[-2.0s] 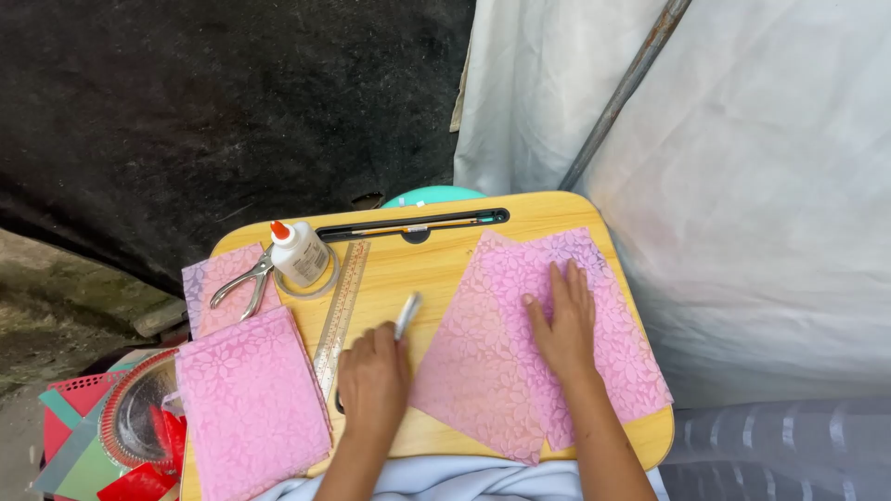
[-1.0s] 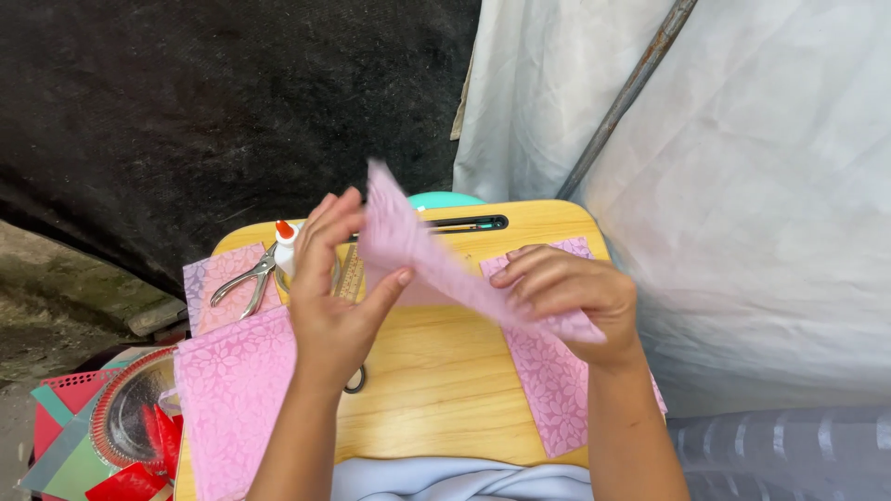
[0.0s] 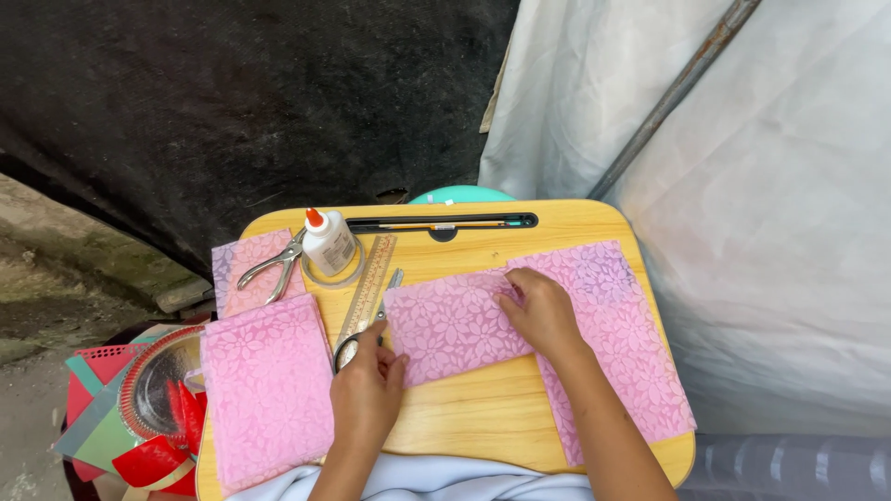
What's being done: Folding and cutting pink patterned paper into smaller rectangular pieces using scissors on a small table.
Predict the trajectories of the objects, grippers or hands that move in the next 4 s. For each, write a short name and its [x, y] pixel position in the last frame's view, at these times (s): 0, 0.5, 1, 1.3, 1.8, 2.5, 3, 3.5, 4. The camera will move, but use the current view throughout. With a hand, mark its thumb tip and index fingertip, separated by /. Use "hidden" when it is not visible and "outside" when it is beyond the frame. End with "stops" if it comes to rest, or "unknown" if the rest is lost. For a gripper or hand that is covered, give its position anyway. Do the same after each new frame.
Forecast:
pink floral paper sheet: [457, 326] [455, 327] [462, 294] [464, 314] [459, 330] [455, 310] stops
left hand: [400, 363]/[382, 323] [401, 355]/[399, 337] [407, 333]/[355, 297] [436, 313]/[401, 289] [434, 326]/[398, 289] [424, 294]/[395, 247] [461, 334]/[447, 297] stops
right hand: [502, 300]/[505, 284] [471, 301]/[461, 280] [488, 287]/[496, 252] [488, 312]/[501, 283] [489, 323]/[499, 296] [487, 319]/[496, 287] [496, 315]/[504, 286] [502, 322]/[502, 302] [502, 312]/[502, 291]

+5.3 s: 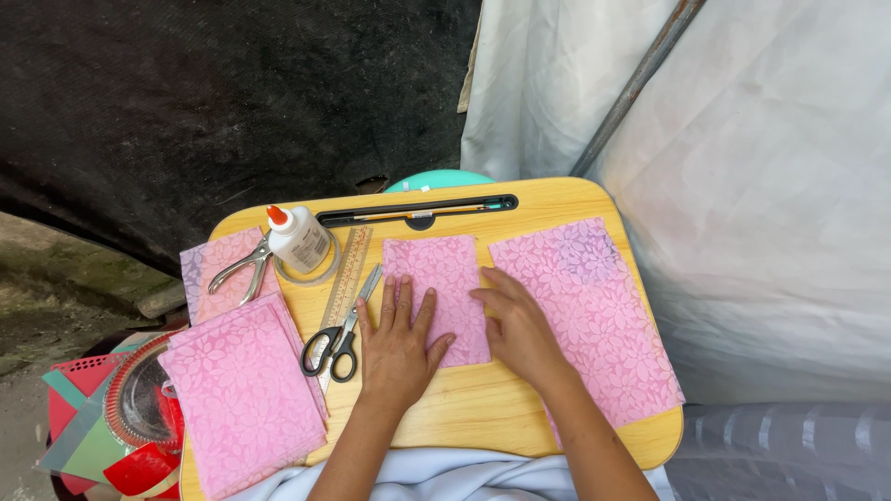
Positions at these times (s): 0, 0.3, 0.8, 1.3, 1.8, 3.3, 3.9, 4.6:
black-handled scissors: [345, 331] [345, 331] [345, 331] [346, 334] [346, 334] [407, 414] [410, 424] [403, 394]
left hand: [453, 336]/[432, 294] [451, 339]/[430, 296] [437, 337]/[412, 291] [342, 358]/[326, 331] [343, 355]/[334, 337] [418, 462]/[432, 413] [423, 469]/[426, 428] [412, 437]/[427, 389]
right hand: [492, 323]/[472, 295] [430, 304]/[424, 271] [416, 311]/[420, 266] [410, 321]/[409, 276] [411, 323]/[407, 277] [420, 313]/[413, 274] stops

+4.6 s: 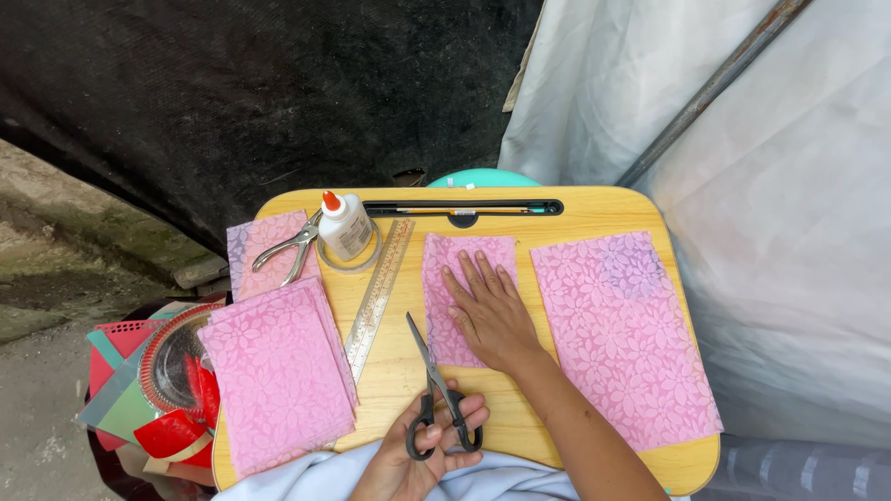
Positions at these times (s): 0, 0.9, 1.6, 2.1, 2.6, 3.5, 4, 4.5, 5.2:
black-handled scissors: [436, 388] [432, 369] [432, 366] [431, 357] [432, 340] [431, 323] [431, 322] [430, 306] [429, 293]
left hand: [437, 432]/[453, 385] [436, 402]/[450, 373] [443, 405]/[448, 375] [438, 395]/[442, 361] [435, 374]/[437, 350] [434, 352]/[437, 334] [439, 355]/[440, 334] [435, 337]/[440, 315] [430, 320]/[435, 307]
right hand: [453, 308]/[448, 267] [452, 308]/[447, 268] [454, 312]/[454, 266] [454, 311]/[456, 265] [452, 312]/[455, 266] [472, 318]/[456, 266] stops

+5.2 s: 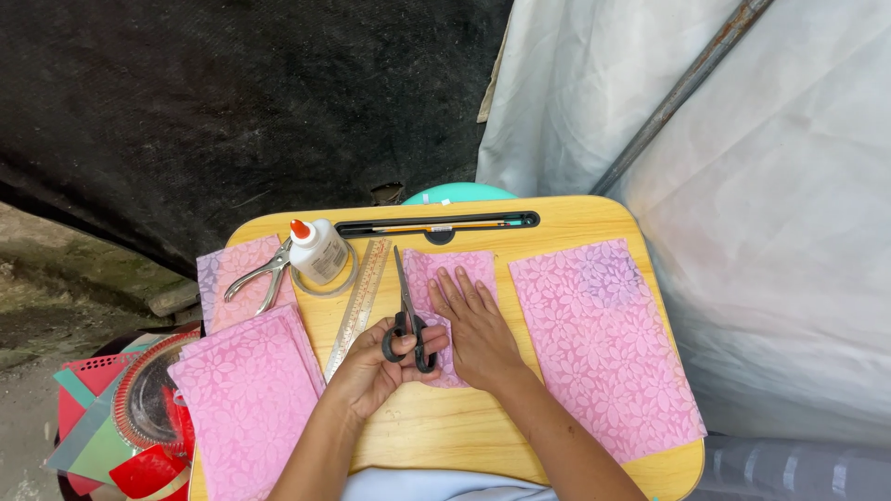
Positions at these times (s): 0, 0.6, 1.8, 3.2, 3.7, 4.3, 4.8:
black-handled scissors: [408, 312] [404, 301] [381, 354] [386, 361] [386, 361] [397, 365] [417, 366]
pink floral paper sheet: [451, 319] [451, 319] [454, 315] [258, 388] [272, 386] [266, 396] [266, 396]
left hand: [409, 340]/[415, 325] [408, 323]/[399, 317] [389, 388]/[376, 369] [214, 403]/[174, 390] [236, 382]/[169, 377] [419, 386]/[405, 347] [403, 345]/[397, 314]
right hand: [451, 333]/[434, 282] [448, 334]/[431, 284] [467, 279]/[466, 233] [315, 369]/[318, 304] [417, 339]/[417, 293] [643, 332]/[667, 312] [645, 342]/[660, 336]

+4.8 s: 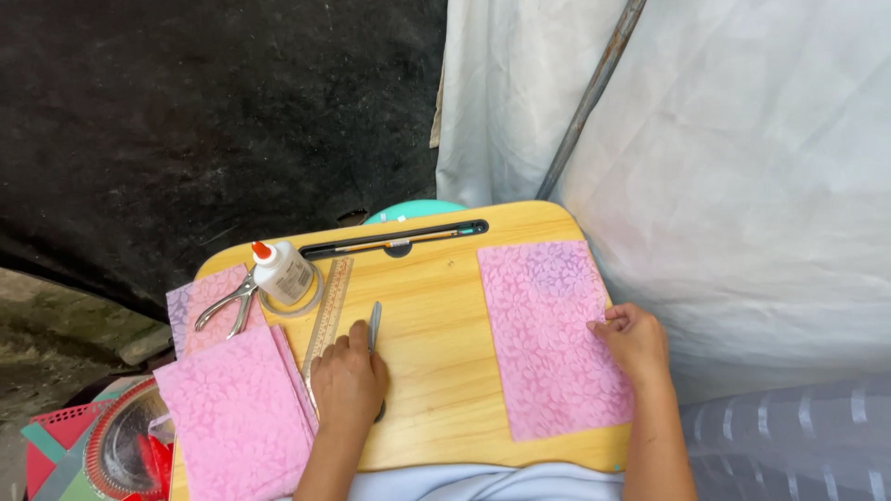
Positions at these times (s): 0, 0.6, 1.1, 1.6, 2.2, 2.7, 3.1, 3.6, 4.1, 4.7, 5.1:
pink floral paper sheet: [554, 338] [462, 349] [465, 334] [439, 345] stops
left hand: [368, 356]/[359, 327] [393, 344]/[367, 313] [404, 337]/[386, 317] [382, 345]/[369, 297] [398, 329]/[360, 288] stops
right hand: [594, 328]/[607, 321] [505, 323]/[518, 299] [505, 313]/[500, 297] [506, 335]/[484, 335] [497, 348]/[486, 315] [491, 346]/[486, 311] [487, 348]/[485, 314] [491, 338]/[487, 312] stops

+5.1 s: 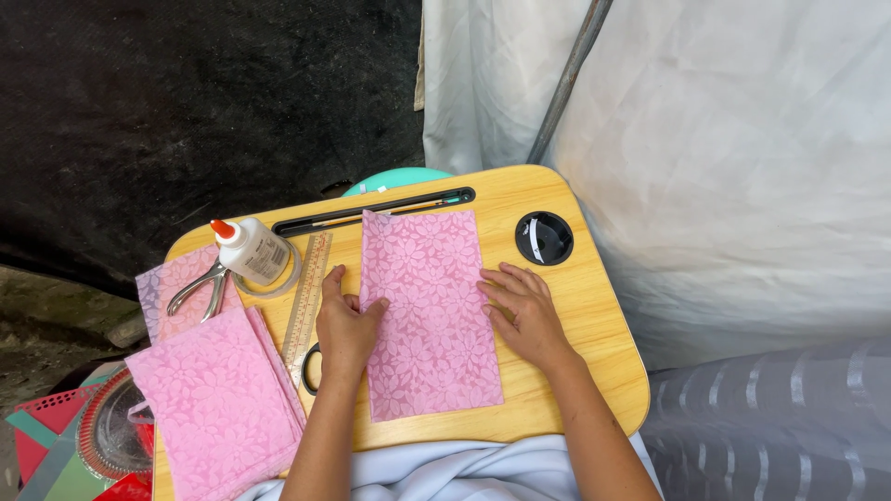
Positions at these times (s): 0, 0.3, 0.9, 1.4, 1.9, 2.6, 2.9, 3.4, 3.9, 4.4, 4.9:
left hand: [381, 307]/[342, 269] [383, 306]/[342, 269] [381, 306]/[341, 269] [385, 306]/[351, 265] [389, 307]/[397, 267] [386, 300]/[378, 262] [404, 267]/[369, 239] [392, 313]/[364, 272] [377, 291]/[351, 252] stops
right hand: [485, 311]/[475, 288] [481, 314]/[475, 287] [481, 314]/[476, 287] [481, 316]/[477, 288] [467, 314]/[467, 275] [403, 312]/[404, 268] [394, 334]/[406, 270] [390, 343]/[405, 270] [393, 342]/[413, 268] stops

